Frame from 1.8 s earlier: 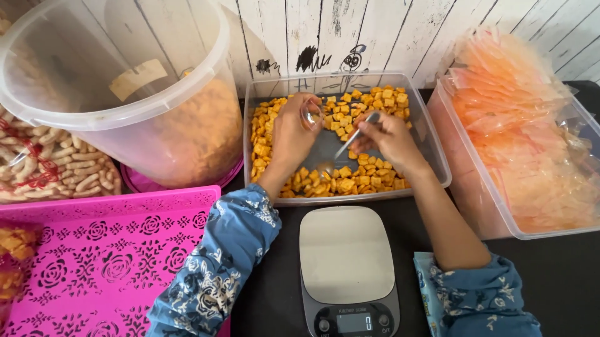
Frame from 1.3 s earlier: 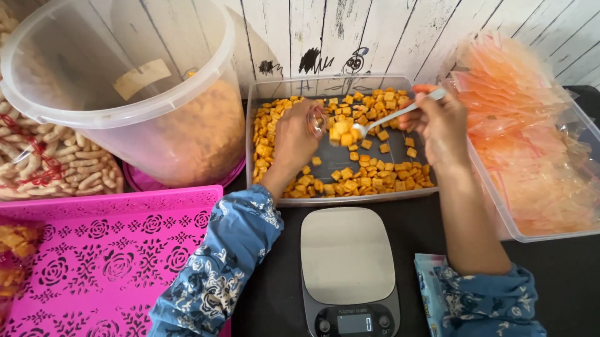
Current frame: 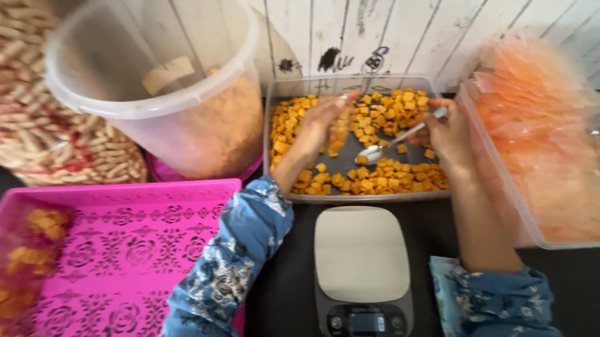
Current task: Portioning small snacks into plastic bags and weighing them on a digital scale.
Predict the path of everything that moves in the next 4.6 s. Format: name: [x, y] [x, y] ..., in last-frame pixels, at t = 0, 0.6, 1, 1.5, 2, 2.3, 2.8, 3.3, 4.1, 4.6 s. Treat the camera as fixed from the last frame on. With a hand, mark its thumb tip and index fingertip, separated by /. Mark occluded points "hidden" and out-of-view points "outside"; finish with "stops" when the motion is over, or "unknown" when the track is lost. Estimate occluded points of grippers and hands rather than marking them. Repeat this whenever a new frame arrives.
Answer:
metal spoon: [396, 140] [369, 149] stops
small clear zip bag: [339, 129] [361, 147] [356, 192] [354, 247] [354, 254] [355, 253] [343, 201] [71, 208] [48, 233] [48, 233]
left hand: [342, 100]/[353, 93] [367, 119]/[385, 107] [365, 169]/[368, 159] [346, 231]/[355, 221] [339, 216]/[342, 202] [342, 230]/[351, 213] [342, 189]/[342, 185] [19, 209]/[19, 201] [254, 184]/[257, 168] [365, 144]/[376, 135]
right hand: [428, 112]/[432, 99] [369, 134]/[371, 125] [373, 167]/[371, 159] [367, 228]/[362, 222] [382, 214]/[380, 206] [373, 226]/[370, 213] [355, 187]/[357, 181] [365, 130]/[363, 126] [383, 128]/[379, 124] [553, 198]/[547, 177]

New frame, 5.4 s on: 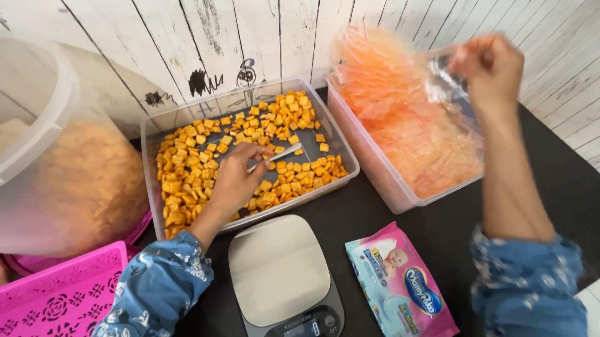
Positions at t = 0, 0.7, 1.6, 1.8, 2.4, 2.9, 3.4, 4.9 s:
metal spoon: [279, 155] [279, 155] [279, 155] [279, 155] [279, 155] [279, 155] [279, 155] [265, 164]
small clear zip bag: [444, 81] [424, 110] [421, 139] [416, 135] [377, 115] [266, 126] [235, 130] [216, 135]
left hand: [268, 163]/[272, 156] [257, 159]/[264, 150] [260, 161]/[265, 152] [261, 162]/[266, 153] [275, 152]/[282, 148] [254, 136]/[248, 134] [265, 150]/[252, 150] [238, 141]/[227, 122]
right hand: [461, 48]/[465, 53] [419, 104]/[414, 97] [413, 129]/[412, 123] [414, 128]/[412, 124] [403, 93]/[407, 91] [284, 106]/[284, 104] [245, 138]/[247, 134] [287, 142]/[276, 136]

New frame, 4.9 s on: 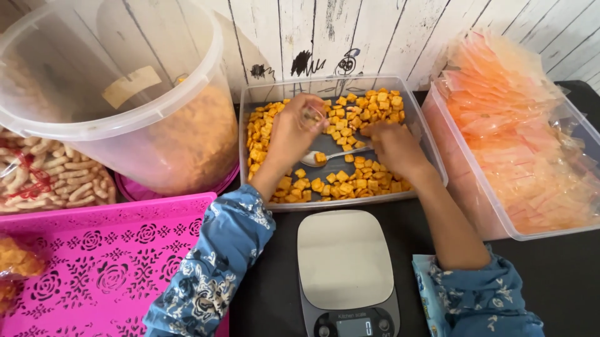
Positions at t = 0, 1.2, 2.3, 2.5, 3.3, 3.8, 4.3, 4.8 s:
metal spoon: [337, 154] [350, 149] [383, 121] [364, 143] [378, 118] [407, 104] [375, 141] [363, 143]
small clear zip bag: [312, 116] [306, 119] [310, 121] [315, 126] [330, 138] [326, 139] [322, 143] [337, 159]
left hand: [331, 126]/[327, 106] [316, 128]/[313, 113] [326, 135]/[321, 112] [332, 140]/[328, 116] [349, 159]/[341, 127] [344, 131]/[347, 109] [330, 118]/[340, 112] [358, 140]/[351, 126]
right hand: [372, 138]/[363, 130] [369, 129]/[362, 122] [417, 96]/[413, 92] [383, 120]/[378, 118] [408, 97]/[415, 89] [454, 88]/[455, 86] [404, 116]/[407, 103] [347, 151]/[346, 137]

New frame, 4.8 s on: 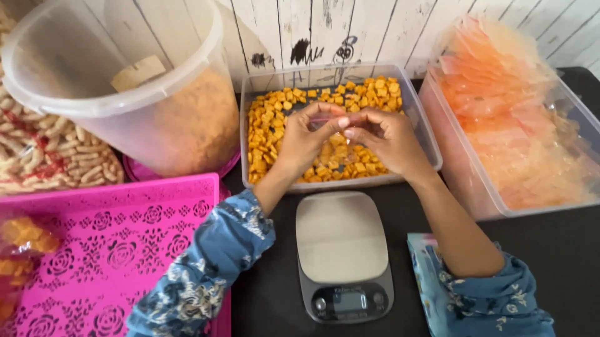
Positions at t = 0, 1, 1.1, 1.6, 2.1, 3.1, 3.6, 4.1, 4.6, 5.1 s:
metal spoon: [365, 131] [347, 136] stops
small clear zip bag: [334, 140] [338, 233] [338, 233] [339, 237] [302, 178] [129, 214] [49, 231] stops
left hand: [354, 122]/[347, 108] [318, 201]/[320, 183] [319, 202]/[321, 185] [325, 220]/[333, 200] [297, 161]/[297, 157] [8, 190]/[6, 189] [310, 148]/[314, 140] [345, 140]/[348, 133] [346, 143]/[349, 137] [373, 139]/[373, 116]
right hand: [344, 133]/[343, 120] [372, 201]/[367, 186] [371, 202]/[366, 186] [339, 214]/[333, 198] [311, 148]/[313, 142] [324, 141]/[326, 142] [348, 122]/[345, 113] [547, 137]/[548, 136] [588, 164]/[571, 164] [512, 117]/[520, 108]

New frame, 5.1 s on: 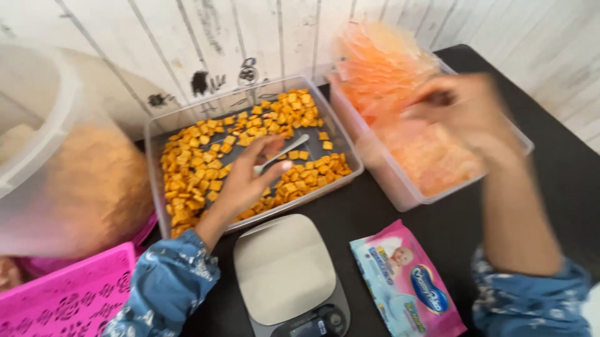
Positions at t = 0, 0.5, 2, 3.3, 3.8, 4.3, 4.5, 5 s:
metal spoon: [286, 151] [286, 151] [286, 151] [267, 142] [273, 163] [282, 122] [269, 134] [281, 132]
small clear zip bag: [394, 126] [269, 142] [247, 142] [212, 142] [218, 142] [234, 150] [245, 156] [217, 144]
left hand: [288, 163]/[284, 140] [269, 156]/[260, 132] [240, 149]/[236, 158] [232, 145]/[218, 125] [232, 150]/[225, 132] [248, 161]/[237, 139] [267, 166]/[253, 141] [235, 149]/[222, 129]
right hand: [403, 115]/[408, 106] [276, 132]/[276, 127] [265, 158]/[265, 156] [282, 124]/[276, 116] [276, 139]/[269, 132] [312, 96]/[308, 85] [274, 117]/[270, 100] [297, 106]/[291, 104]

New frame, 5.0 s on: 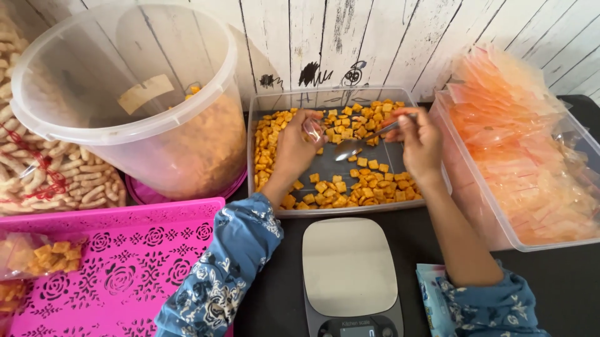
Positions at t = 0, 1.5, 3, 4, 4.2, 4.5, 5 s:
metal spoon: [371, 137] [389, 114] [360, 142] [359, 167] stops
small clear zip bag: [314, 132] [321, 139] [328, 147] [343, 212] [345, 245] [342, 259] [342, 259]
left hand: [328, 141]/[323, 119] [341, 140]/[337, 117] [352, 153]/[343, 122] [355, 181]/[352, 170] [333, 215]/[335, 198] [324, 225]/[329, 205] [319, 226]/[323, 213]
right hand: [405, 116]/[398, 113] [439, 108]/[435, 92] [369, 141]/[371, 132] [353, 187]/[353, 169] [353, 218]/[349, 212] [360, 229]/[356, 219] [371, 224]/[367, 213]

